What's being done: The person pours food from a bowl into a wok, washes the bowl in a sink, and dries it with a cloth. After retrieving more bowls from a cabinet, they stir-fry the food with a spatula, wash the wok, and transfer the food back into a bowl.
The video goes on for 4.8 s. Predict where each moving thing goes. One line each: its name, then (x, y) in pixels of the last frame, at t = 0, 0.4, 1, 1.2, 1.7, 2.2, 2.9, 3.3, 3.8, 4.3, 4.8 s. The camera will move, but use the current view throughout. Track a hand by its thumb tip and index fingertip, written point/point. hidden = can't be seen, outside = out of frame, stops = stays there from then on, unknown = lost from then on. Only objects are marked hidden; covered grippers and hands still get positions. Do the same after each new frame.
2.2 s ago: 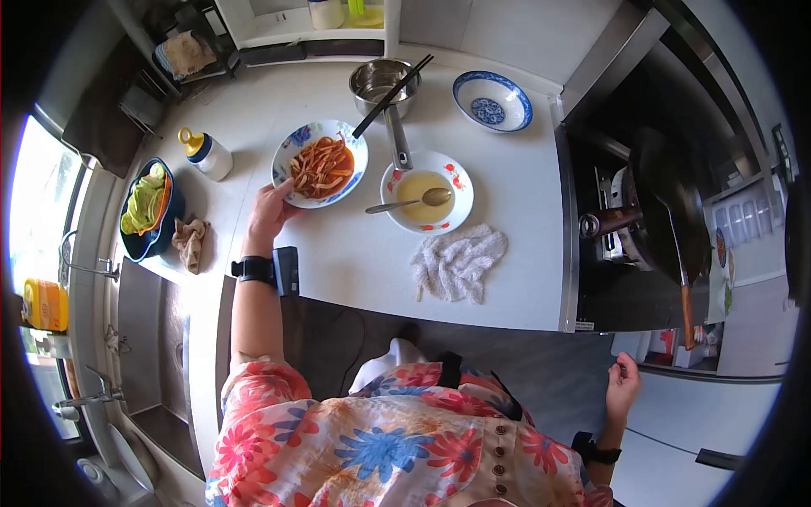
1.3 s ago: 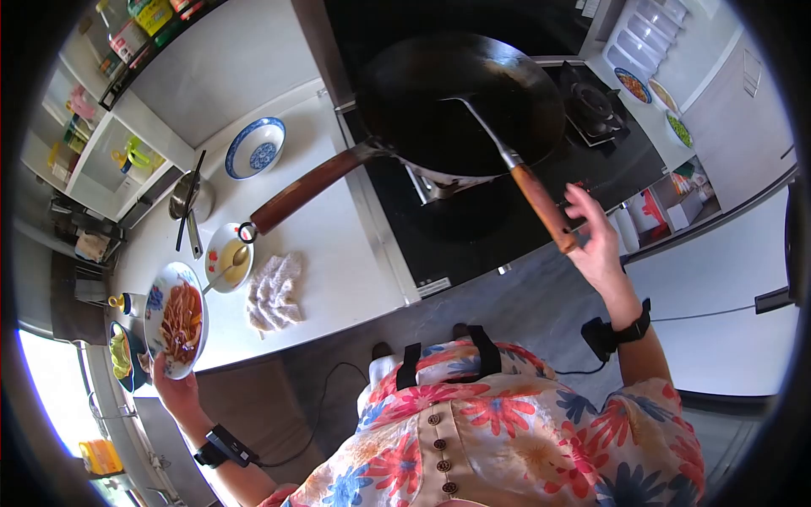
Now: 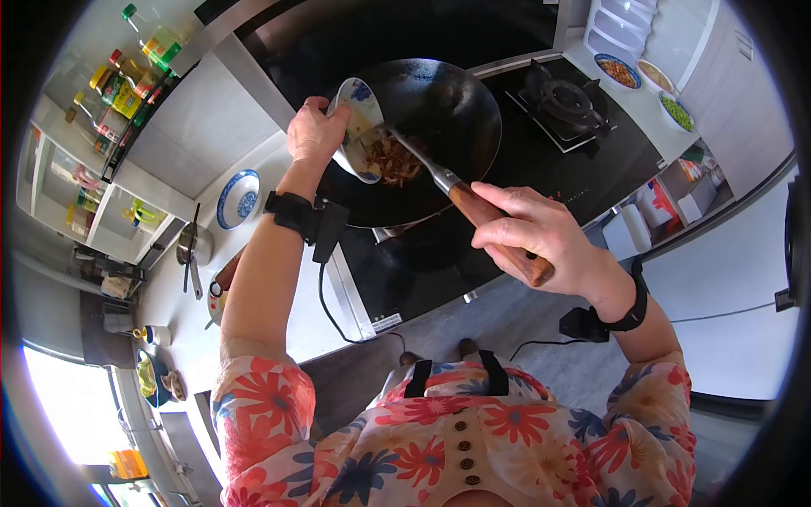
white bowl with blue flowers: (356, 129) (318, 120) (292, 224) (314, 307) (369, 410) (379, 411) (375, 413) (377, 415) (380, 416) (357, 433) (254, 476)
metal spatula with wooden handle: (444, 177) (473, 168) (443, 186) stops
silver stove knob: (470, 297) (470, 297) (470, 297) (470, 297) (470, 297) (457, 302) (465, 291) (456, 294) (452, 298) hidden hidden
left hand: (344, 110)/(321, 103) (285, 117)/(274, 120) (240, 261)/(260, 245) (264, 332)/(280, 313) (333, 425)/(342, 413) (347, 427)/(352, 414) (345, 424)/(350, 411) unknown
right hand: (491, 247)/(486, 239) (519, 236)/(511, 225) (486, 242)/(457, 215) (516, 266)/(512, 262) (467, 303)/(469, 303) (462, 297)/(448, 308) (456, 295)/(472, 295) (449, 296)/(463, 302) (447, 298)/(456, 303) (454, 300)/(467, 301) (384, 383)/(393, 382)

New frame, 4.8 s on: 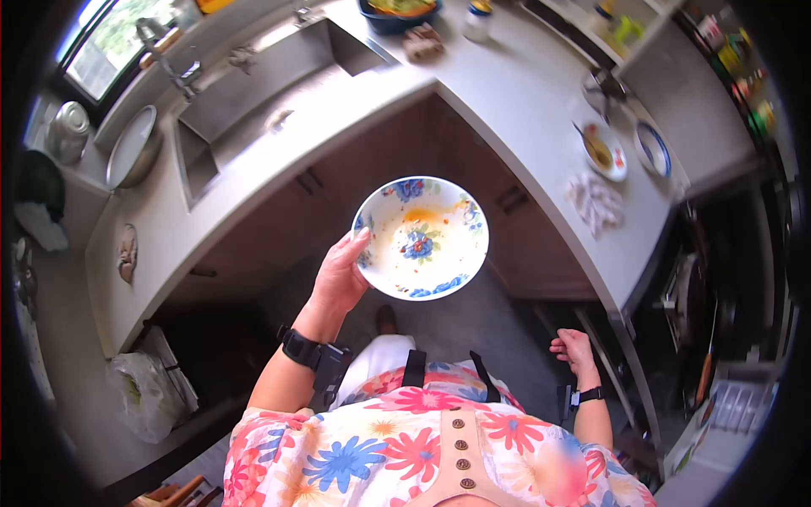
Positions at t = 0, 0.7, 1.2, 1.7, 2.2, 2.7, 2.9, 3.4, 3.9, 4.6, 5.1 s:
white bowl with blue flowers: (419, 238) (213, 116) (209, 104) (212, 106) (209, 114) (218, 117) (219, 118) (227, 119) (234, 117) (220, 114) (211, 104)
small gray dishrag: (241, 57) (241, 57) (241, 57) (240, 57) (233, 127) (242, 128) (247, 128) (248, 134) (234, 135) (242, 47) (239, 46)
left hand: (364, 231)/(381, 223) (184, 131)/(196, 131) (189, 118)/(196, 122) (200, 115)/(202, 124) (204, 117)/(198, 127) (212, 122)/(215, 127) (206, 124)/(210, 127) (209, 122)/(210, 125) (211, 120)/(220, 124) (211, 120)/(205, 113) (208, 122)/(196, 105)
right hand: (561, 329)/(557, 332) (300, 22)/(298, 27) (204, 42)/(187, 51) (232, 50)/(222, 45) (226, 117)/(219, 116) (221, 127)/(222, 126) (244, 122)/(242, 124) (248, 124)/(242, 129) (230, 122)/(225, 126) (236, 36)/(240, 27) (191, 58)/(192, 60)

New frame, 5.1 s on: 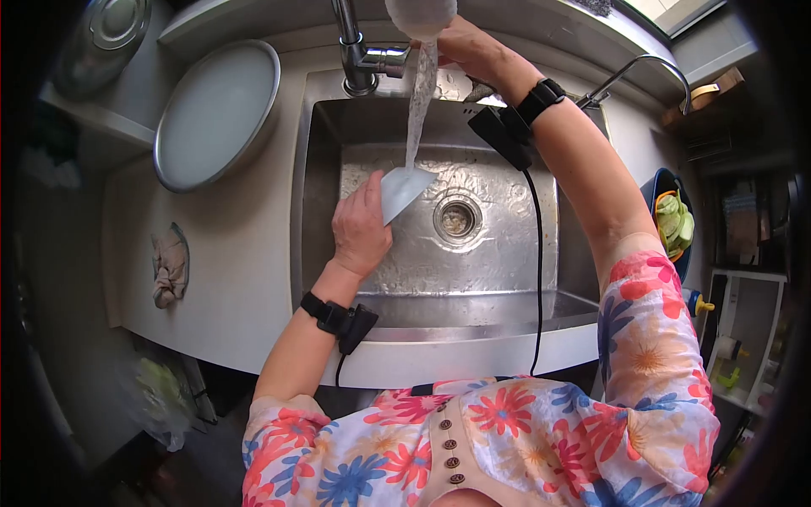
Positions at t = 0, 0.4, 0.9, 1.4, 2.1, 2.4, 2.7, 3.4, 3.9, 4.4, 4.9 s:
white bowl with blue flowers: (403, 191) (420, 198) (438, 208) (421, 206) (581, 342) (621, 381) (611, 377) (606, 429) (580, 493) (592, 481) (601, 478)
white drying cloth: hidden hidden (609, 474) (602, 474) (656, 476) (679, 405) (646, 374) (643, 413) (628, 434) (633, 406) (634, 397)
left hand: (380, 215)/(377, 171) (393, 211)/(408, 175) (416, 200)/(442, 175) (414, 224)/(409, 207) (617, 401)/(628, 393) (598, 400)/(607, 388) (598, 393)/(612, 377) (619, 427)/(623, 408) (619, 440)/(625, 431) (627, 420)/(645, 408) (608, 470)/(616, 466)
right hand: (411, 40)/(407, 36) (448, 164)/(438, 112) (585, 368)/(590, 350) (590, 462)/(594, 466) (621, 444)/(641, 444) (663, 392)/(664, 375) (620, 379)/(619, 360) (611, 454)/(608, 435) outside/(570, 500) (581, 497)/(580, 487) outside

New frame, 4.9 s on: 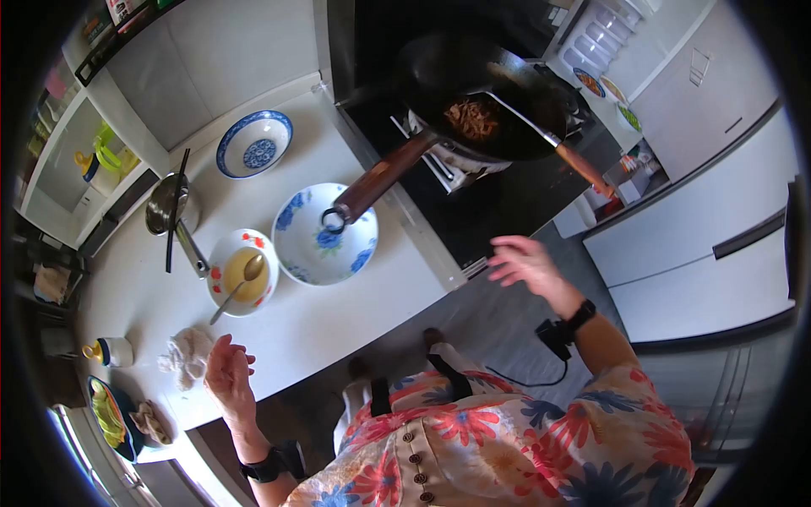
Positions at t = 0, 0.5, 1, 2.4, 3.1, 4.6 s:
metal spatula with wooden handle: (553, 141) (554, 139) (587, 86) (582, 90) stops
left hand: (238, 354)/(230, 336) (374, 222)/(332, 201) (337, 211)/(322, 192) (351, 285)/(352, 287) (323, 261)/(328, 260) (338, 296)/(337, 292)
right hand: (501, 248)/(495, 242) (576, 182)/(576, 150) (629, 82)/(619, 75) (619, 92)/(613, 87) (614, 86)/(610, 84) (623, 91)/(617, 88)

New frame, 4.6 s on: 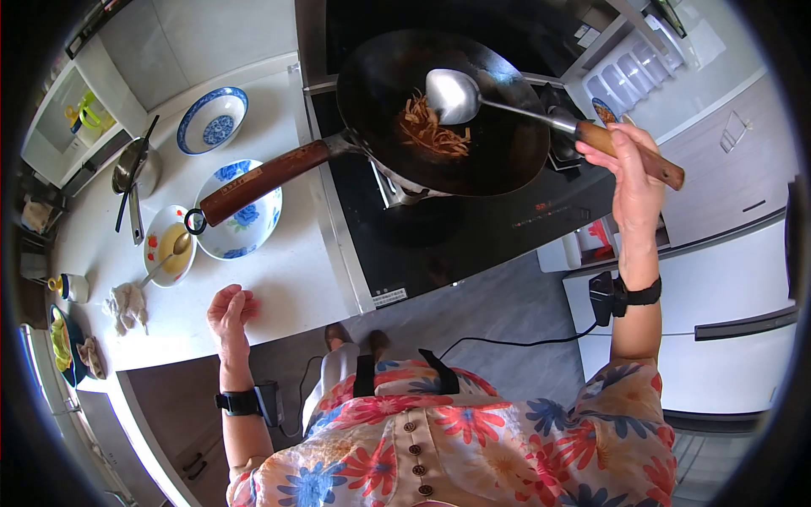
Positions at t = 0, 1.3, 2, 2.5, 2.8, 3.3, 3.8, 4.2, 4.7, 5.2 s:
metal spatula with wooden handle: (560, 124) (565, 131) (553, 84) (116, 214) (134, 258) (150, 264) (193, 294) (182, 302) stops
wooden cabinet door: hidden hidden (170, 371) (170, 371) (170, 371) (170, 371) (173, 364) (175, 376) (173, 420) (170, 427)
left hand: (239, 292)/(240, 288) (239, 307)/(241, 301) (233, 229)/(242, 227) (230, 338)/(234, 322) (198, 391)/(201, 378) (210, 358)/(203, 343) (220, 353)/(215, 338) (226, 392)/(216, 379) (203, 444)/(195, 444) (210, 456)/(203, 457)
right hand: (618, 132)/(612, 125) (622, 144)/(612, 135) (661, 133)/(636, 117) (60, 289)/(71, 281) (112, 310)/(112, 297) (136, 302)/(129, 288) (191, 343)/(182, 336) (178, 338)/(163, 330) (201, 390)/(206, 387) (191, 300)/(192, 301)

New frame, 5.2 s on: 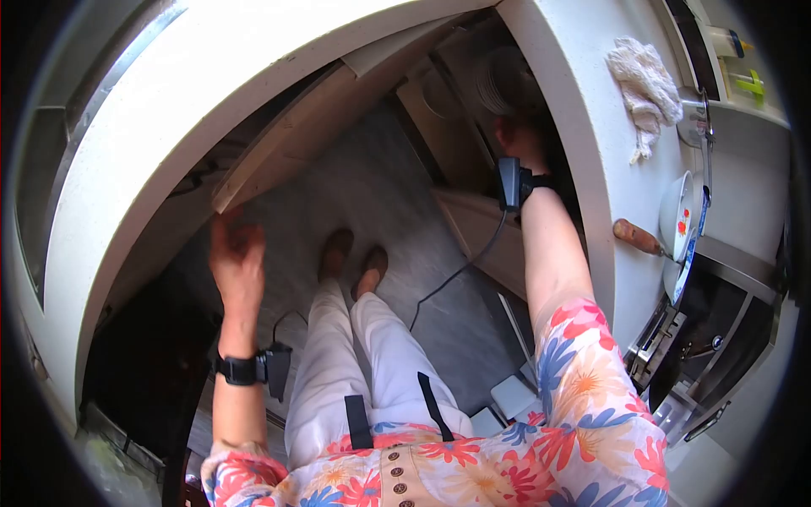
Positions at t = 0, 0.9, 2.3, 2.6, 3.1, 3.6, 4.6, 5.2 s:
white bowls with red flowers: (509, 79) (513, 84) (376, 229) (375, 231) (374, 226) (371, 303) hidden hidden
white bowls with red flowers: hidden hidden (508, 85) (509, 86) (487, 124) (434, 271) hidden hidden
left hand: (258, 229)/(233, 203) (304, 268)/(300, 251) (354, 245)/(354, 224) (352, 246)/(352, 224) (349, 243)/(347, 220) (393, 286)/(386, 255) unknown
right hand: (512, 116)/(503, 113) (516, 116)/(525, 108) (516, 111)/(510, 111) (515, 119)/(510, 120) (510, 159)/(506, 151) (482, 282)/(484, 273) unknown

